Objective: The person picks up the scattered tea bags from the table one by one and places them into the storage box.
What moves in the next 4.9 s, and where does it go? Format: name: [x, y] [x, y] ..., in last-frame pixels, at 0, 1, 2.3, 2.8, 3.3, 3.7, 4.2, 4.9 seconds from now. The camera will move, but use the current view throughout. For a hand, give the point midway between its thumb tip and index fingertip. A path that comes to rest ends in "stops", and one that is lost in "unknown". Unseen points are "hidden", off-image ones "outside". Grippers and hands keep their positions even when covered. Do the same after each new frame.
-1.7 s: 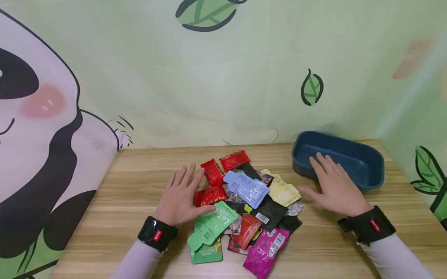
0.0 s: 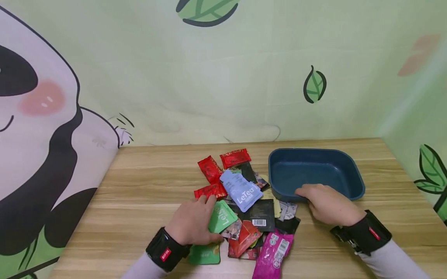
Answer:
dark blue storage box: [316, 174] [300, 184] stops
light green LeTea pouch: [219, 219] [237, 197] [302, 174] [299, 183] stops
light blue LeTea pouch: [242, 190] [242, 190] [242, 190] [242, 190] [242, 190] [231, 195] [232, 195] [238, 191]
left hand: [217, 215] [231, 194] [287, 169] [263, 166] [238, 181] [235, 188] [236, 192] [240, 186]
right hand: [292, 192] [308, 161] [320, 161] stops

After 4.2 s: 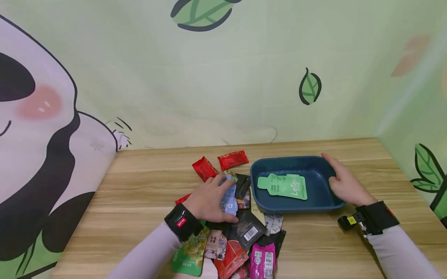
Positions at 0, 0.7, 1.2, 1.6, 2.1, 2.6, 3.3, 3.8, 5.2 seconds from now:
light blue LeTea pouch: [229, 197] [235, 193] [236, 189] [243, 175] [276, 176] [284, 179] [284, 190] stops
green pouch with yellow flowers: [190, 253] [190, 253] [190, 253] [190, 253] [190, 253] [190, 253] [190, 253] [190, 253] [198, 238]
left hand: [234, 194] [237, 188] [237, 184] [244, 171] [273, 175] [279, 176] [264, 177] [236, 184] [207, 230]

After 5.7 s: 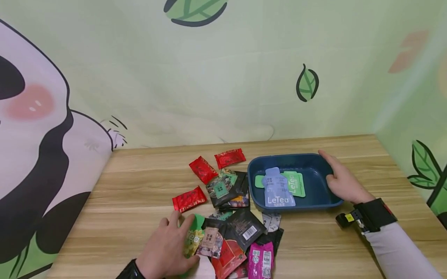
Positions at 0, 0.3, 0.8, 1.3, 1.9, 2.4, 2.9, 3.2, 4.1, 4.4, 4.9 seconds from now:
green pouch with yellow flowers: [193, 238] [191, 238] [192, 235] [213, 211] [270, 182] [294, 170] [289, 176] [280, 177] stops
left hand: [199, 229] [196, 227] [196, 225] [213, 204] [260, 180] [282, 169] [281, 165] [275, 165] [239, 189] [242, 211] [260, 252]

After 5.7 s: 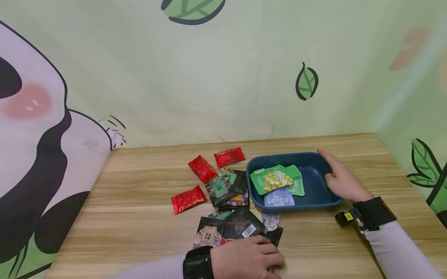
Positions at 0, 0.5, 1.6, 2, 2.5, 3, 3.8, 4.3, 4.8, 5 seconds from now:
magenta packet: hidden hidden [290, 190] [284, 198] stops
red foil tea packet: [189, 199] [189, 199] [189, 199] [189, 199] [189, 199] [189, 199] [189, 199] [200, 198] [202, 195] [212, 186]
left hand: [267, 277] [273, 274] [277, 188] [285, 185] [268, 188] [231, 188] [198, 188] [196, 192] [198, 191] [208, 183]

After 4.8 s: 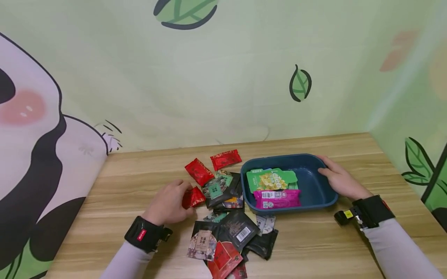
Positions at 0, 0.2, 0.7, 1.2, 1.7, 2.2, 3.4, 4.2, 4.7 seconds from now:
red foil tea packet: [194, 198] [204, 188] [252, 172] [288, 169] [303, 179] stops
red foil tea packet: [199, 172] [199, 172] [199, 172] [199, 172] [199, 172] [199, 172] [206, 166] [205, 165] [207, 162]
left hand: [194, 194] [203, 186] [247, 171] [279, 168] [292, 167] [237, 155] [211, 159] [207, 163] [209, 159]

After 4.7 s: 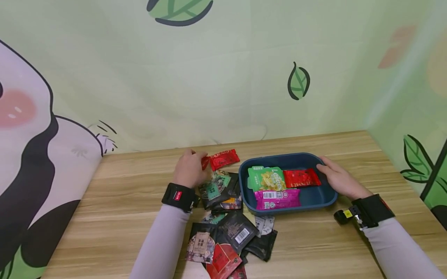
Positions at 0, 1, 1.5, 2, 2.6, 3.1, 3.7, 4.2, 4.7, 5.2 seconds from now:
red foil tea packet: [205, 163] [257, 169] [264, 178] [267, 182] stops
red foil tea packet: [224, 159] [224, 159] [224, 159] [224, 159] [224, 159] [223, 159] [220, 158] [235, 153] [286, 162] [302, 165]
left hand: [206, 159] [255, 167] [265, 168] [240, 154] [225, 156] [222, 161] [217, 157] [231, 154] [275, 163] [291, 166]

